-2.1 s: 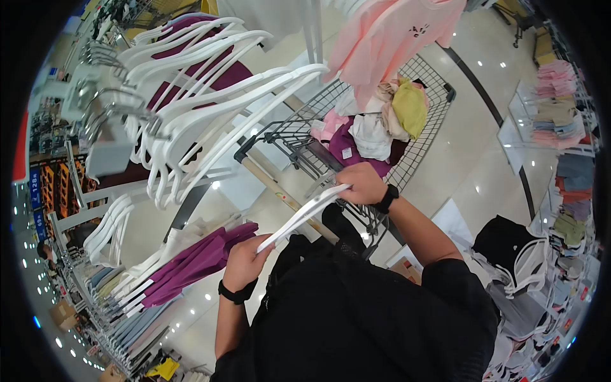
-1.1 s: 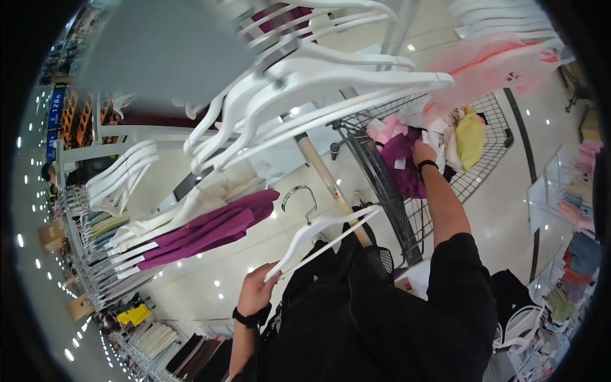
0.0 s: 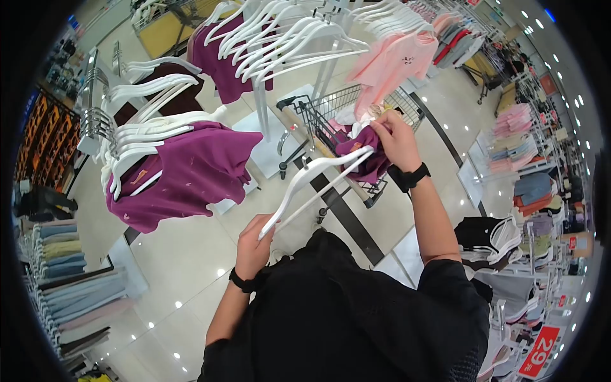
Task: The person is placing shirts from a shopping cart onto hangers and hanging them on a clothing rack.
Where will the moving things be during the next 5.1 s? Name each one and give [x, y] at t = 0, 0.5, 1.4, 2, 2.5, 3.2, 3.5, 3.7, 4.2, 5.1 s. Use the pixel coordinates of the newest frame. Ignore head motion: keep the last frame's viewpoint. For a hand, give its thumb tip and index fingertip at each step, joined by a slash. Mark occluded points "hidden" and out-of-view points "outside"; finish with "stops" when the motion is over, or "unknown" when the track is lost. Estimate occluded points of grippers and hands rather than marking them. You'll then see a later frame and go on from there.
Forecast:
white plastic hanger: [313, 170] [375, 123] [423, 138] [395, 299] [336, 244] [251, 174] [191, 153] [164, 150] [129, 130] [134, 142]
purple T-shirt: [368, 155] [399, 145] [430, 169] [373, 240] [297, 287] [242, 213] [202, 200] [175, 199] [159, 178] [173, 178]
left hand: [270, 229]/[278, 221] [329, 177]/[333, 169] [325, 201]/[316, 185] [306, 279]/[301, 272] [237, 328]/[231, 329] [189, 246]/[185, 236] [154, 224]/[145, 215] [130, 214]/[125, 215] [114, 172]/[111, 161] [125, 179]/[123, 187]
right hand: [373, 125]/[378, 126] [410, 115]/[408, 104] [431, 158]/[424, 157] [390, 298]/[371, 293] [342, 238]/[335, 225] [280, 173]/[281, 166] [227, 152]/[224, 144] [186, 156]/[186, 150] [144, 133]/[151, 128] [154, 136]/[155, 130]

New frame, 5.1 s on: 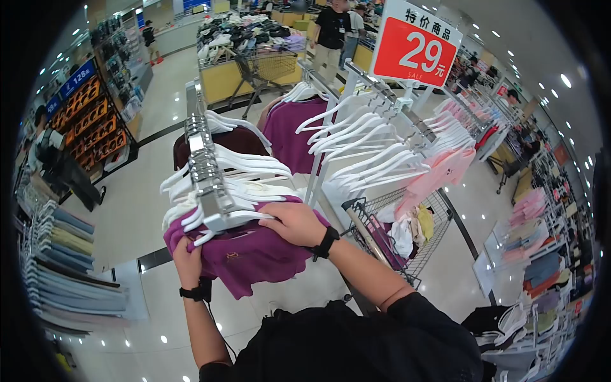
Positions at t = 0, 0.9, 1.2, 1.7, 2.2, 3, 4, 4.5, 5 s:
purple T-shirt: [384, 239] [384, 239] [384, 239] [384, 239] [374, 245] [370, 247] [373, 324] [361, 285] [364, 235]
left hand: [198, 240]/[193, 247] [309, 317]/[306, 316] [339, 320]/[338, 320] [379, 288]/[378, 287] [399, 293]/[394, 294] [405, 299]/[398, 303] [365, 323]/[366, 310] [369, 286]/[360, 276] [372, 249]/[353, 228]
right hand: [264, 224]/[262, 217] [393, 291]/[398, 282] [401, 299]/[406, 285] [422, 257]/[419, 257] [377, 259]/[374, 255] [379, 256]/[378, 256] [413, 337]/[412, 331] [377, 277]/[370, 271] [375, 236]/[368, 231]

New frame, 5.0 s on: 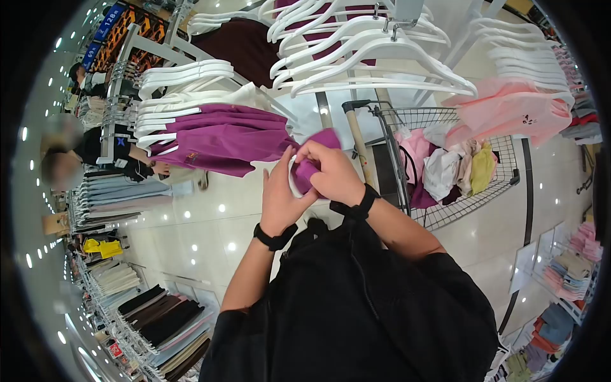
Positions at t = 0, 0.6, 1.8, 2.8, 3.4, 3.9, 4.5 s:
purple T-shirt: [313, 160] [285, 144] [209, 179] [222, 184] [178, 175] [174, 153] [191, 152]
white plastic hanger: hidden hidden [176, 74] [176, 74] [176, 74] [171, 71] [227, 62]
left hand: [314, 185]/[289, 149] [260, 152]/[261, 138] [193, 166]/[199, 162] [197, 168]/[206, 169] [168, 177]/[168, 174] [147, 175]/[147, 173] [167, 165]/[168, 160]
right hand: [312, 169]/[302, 159] [298, 127]/[294, 120] [264, 154]/[254, 157] [261, 173]/[263, 164] [193, 153]/[187, 154] [174, 92]/[169, 81] [240, 102]/[241, 96]

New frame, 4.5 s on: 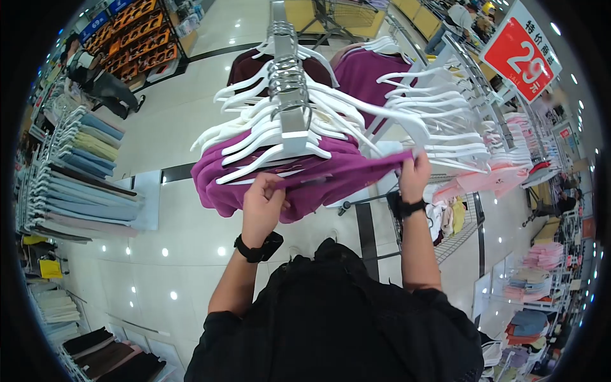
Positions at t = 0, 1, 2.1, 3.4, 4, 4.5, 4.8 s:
purple T-shirt: [329, 183] [377, 260] [371, 278] [313, 244] [298, 209] [288, 198] [288, 198]
white plastic hanger: [382, 113] [421, 259] [402, 280] [313, 245] [293, 175] [291, 161] [291, 161]
left hand: [281, 189]/[283, 183] [395, 256]/[399, 249] [352, 302]/[343, 302] [288, 270]/[285, 262] [274, 196]/[268, 192] [209, 183]/[206, 175] [233, 216]/[231, 212]
right hand: [405, 155]/[403, 150] [429, 260]/[432, 262] [447, 284]/[438, 287] [361, 218]/[364, 225] [377, 182]/[382, 174] [385, 137]/[384, 129] [336, 110]/[336, 104]

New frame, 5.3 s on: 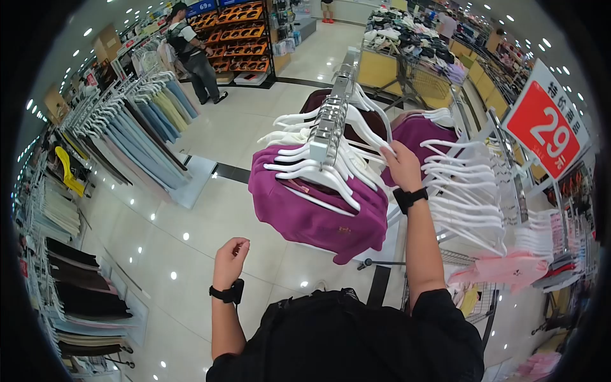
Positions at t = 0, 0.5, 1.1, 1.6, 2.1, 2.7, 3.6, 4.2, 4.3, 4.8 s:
white plastic hanger: [358, 119] [437, 254] [411, 335] [445, 283] [435, 303] [446, 292] [433, 282] [418, 268] [421, 271] [471, 316]
purple T-shirt: hidden hidden [421, 316] [421, 316] [407, 317] [461, 302] [407, 338] [424, 339] [434, 340] [458, 344]
left hand: [247, 245]/[248, 243] [289, 308]/[288, 305] [380, 335]/[376, 332] [430, 317]/[423, 322] [431, 334]/[427, 337] [432, 323]/[426, 327] [395, 336]/[385, 337] [385, 331]/[376, 336] [390, 334]/[381, 341] [442, 354]/[436, 360]
right hand: [383, 149]/[390, 152] [422, 295]/[421, 301] [436, 349]/[431, 358] [451, 307]/[447, 309] [411, 312]/[408, 314] [466, 298]/[461, 298] [402, 354]/[409, 343] [455, 333]/[456, 330] [464, 331]/[467, 330] [455, 355]/[456, 350]

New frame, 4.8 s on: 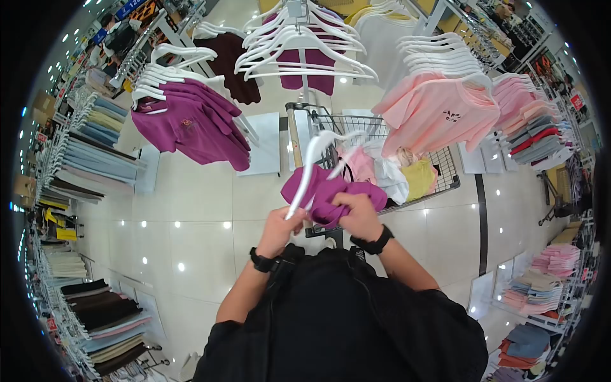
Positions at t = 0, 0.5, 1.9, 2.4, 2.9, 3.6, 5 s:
white plastic hanger: [318, 146] [269, 111] [233, 270] [229, 283] [196, 191] [170, 164] [135, 150]
purple T-shirt: [332, 196] [321, 204] [281, 248] [265, 243] [217, 213] [205, 155] [119, 172]
left hand: [303, 211]/[304, 222] [285, 194]/[282, 200] [201, 304]/[199, 305] [192, 312]/[191, 315] [185, 246]/[186, 257] [214, 169]/[222, 160] [97, 170]/[96, 173]
right hand: [336, 213]/[332, 206] [346, 225]/[343, 227] [304, 220]/[310, 227] [268, 214]/[281, 205] [209, 174]/[214, 176] [173, 171]/[176, 169] [150, 155]/[156, 155]

